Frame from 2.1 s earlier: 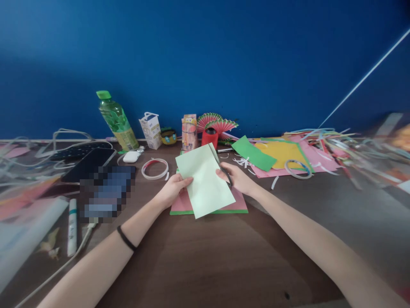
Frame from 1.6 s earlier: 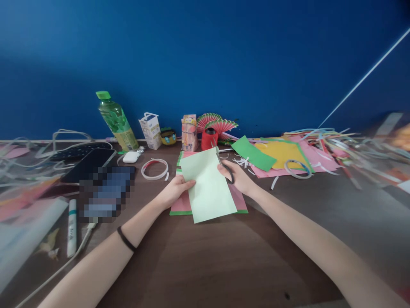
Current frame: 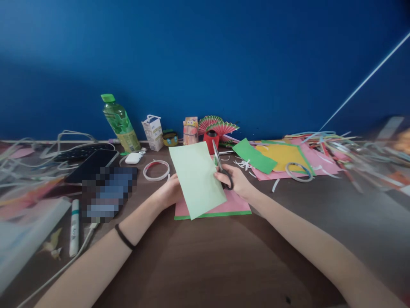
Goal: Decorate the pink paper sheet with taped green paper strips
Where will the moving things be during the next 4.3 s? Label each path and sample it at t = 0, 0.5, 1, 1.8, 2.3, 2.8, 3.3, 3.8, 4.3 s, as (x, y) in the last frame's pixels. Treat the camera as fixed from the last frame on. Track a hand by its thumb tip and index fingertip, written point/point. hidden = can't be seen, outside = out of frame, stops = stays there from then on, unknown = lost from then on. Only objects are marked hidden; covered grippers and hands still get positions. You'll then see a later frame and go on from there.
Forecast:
light green paper sheet: (197, 179) (201, 166) (179, 153) (181, 154) (179, 154) (179, 154) (180, 154) (174, 151) (194, 166)
black-handled scissors: (221, 168) (223, 169) (224, 171) (225, 174) (226, 174) (224, 174) (223, 174) (231, 177) (232, 186)
left hand: (193, 175)/(201, 169) (198, 177)/(200, 173) (177, 164)/(178, 162) (178, 166)/(179, 163) (177, 165)/(178, 163) (176, 164)/(177, 162) (177, 165)/(177, 161) (170, 159)/(169, 155) (184, 166)/(184, 161)
right hand: (214, 175)/(218, 176) (212, 178)/(213, 176) (218, 176)/(216, 177) (214, 186)/(215, 182) (214, 186)/(218, 184) (215, 186)/(220, 186) (214, 186)/(220, 185) (229, 187)/(225, 187) (225, 201)/(223, 199)

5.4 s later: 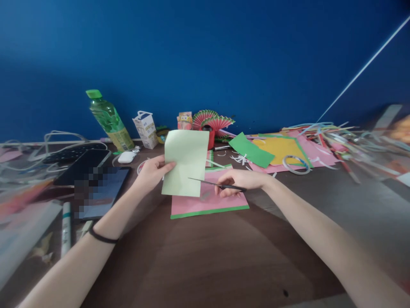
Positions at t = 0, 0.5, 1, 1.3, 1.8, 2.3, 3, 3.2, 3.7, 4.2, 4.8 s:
light green paper sheet: (186, 163) (164, 148) (172, 157) (174, 160) stops
black-handled scissors: (218, 185) (246, 157) (248, 161) stops
long light green paper strip: (217, 164) (217, 164) (217, 164) (217, 164) (220, 144) (216, 164) (214, 170) (210, 178) (212, 185) (219, 203) (203, 204)
left hand: (176, 163)/(176, 160) (155, 158)/(155, 155) (166, 163)/(166, 166) (168, 165)/(172, 173) (197, 203)/(207, 187) (209, 207)/(221, 199) (187, 189)/(194, 191) (167, 172)/(169, 177) (183, 184)/(183, 186) (189, 193)/(190, 193) (189, 193)/(188, 193)
right hand: (221, 197)/(218, 196) (243, 164)/(243, 158) (243, 159)/(242, 155) (223, 174)/(215, 170) (232, 155)/(229, 154) (226, 165)/(227, 159) (233, 177)/(224, 171) (235, 181)/(225, 180) (232, 182)/(227, 181) (217, 191)/(215, 187) (203, 212)/(205, 212)

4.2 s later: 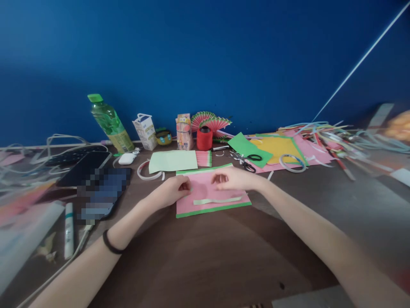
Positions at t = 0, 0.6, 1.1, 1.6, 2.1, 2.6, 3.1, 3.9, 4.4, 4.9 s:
long light green paper strip: (217, 201) (202, 203) (217, 177) (214, 189) (210, 188) (219, 186) stops
left hand: (188, 192)/(189, 192) (188, 192)/(187, 192) (190, 192)/(188, 190) (191, 192)/(188, 190) (187, 192)/(190, 191) (188, 189)/(192, 192) (188, 189)/(191, 190) (189, 189)/(191, 190) (188, 185)/(190, 188) (160, 170)/(159, 173)
right hand: (215, 189)/(214, 186) (202, 210)/(204, 210) (224, 164)/(230, 159) (214, 183)/(216, 182) (211, 185)/(217, 185) (205, 186)/(206, 185) (197, 190)/(202, 188) stops

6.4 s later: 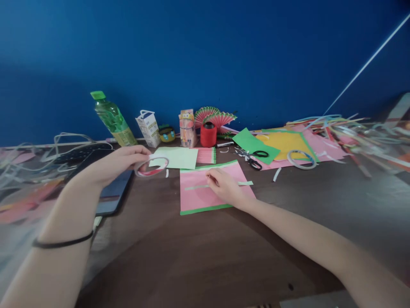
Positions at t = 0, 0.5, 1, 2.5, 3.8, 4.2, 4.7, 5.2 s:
long light green paper strip: (224, 184) (246, 182) stops
white tape roll with red core: (152, 167) (191, 167) (196, 168) (194, 173) (195, 173) (198, 174) (205, 178) (203, 174)
left hand: (150, 158)/(151, 161) (190, 169)/(189, 170) (204, 178)/(199, 175) (207, 184)/(202, 179) (209, 184)/(202, 178) (209, 179)/(208, 179) (210, 178)/(206, 178) (210, 179)/(203, 179)
right hand: (209, 178)/(206, 181) (213, 173)/(207, 171) (208, 180)/(201, 167) (212, 181)/(205, 172) (212, 179)/(204, 171) (211, 173)/(208, 175) (210, 173)/(206, 163) (206, 175)/(208, 176)

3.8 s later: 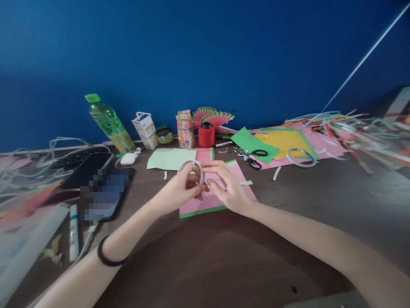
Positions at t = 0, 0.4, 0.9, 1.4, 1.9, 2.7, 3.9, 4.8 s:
white tape roll with red core: (191, 175) (194, 176) (201, 181) (199, 176) (197, 174) (197, 174) (191, 173) (196, 176)
left hand: (208, 186)/(200, 180) (207, 180)/(207, 181) (208, 180)/(204, 179) (208, 181)/(201, 180) (202, 178)/(199, 183) (199, 178)/(198, 187) (200, 185)/(195, 189) (198, 181)/(194, 186)
right hand: (210, 181)/(201, 173) (209, 174)/(206, 177) (208, 175)/(203, 164) (204, 177)/(206, 178) stops

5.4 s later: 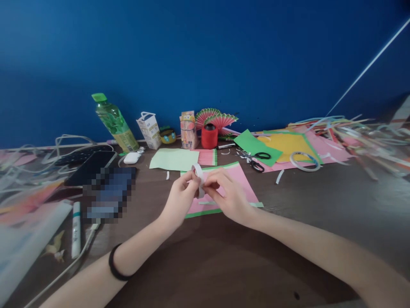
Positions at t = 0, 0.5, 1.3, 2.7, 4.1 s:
white tape roll with red core: (199, 180) (201, 177) (200, 176) (201, 178) (195, 172)
left hand: (200, 179)/(196, 189) (207, 185)/(202, 186) (204, 178)/(200, 178) (205, 178)/(202, 176) (203, 178)/(199, 161)
right hand: (207, 187)/(207, 191) (211, 182)/(210, 184) (210, 179)/(210, 181) (207, 181)/(205, 174) (208, 190)/(203, 194)

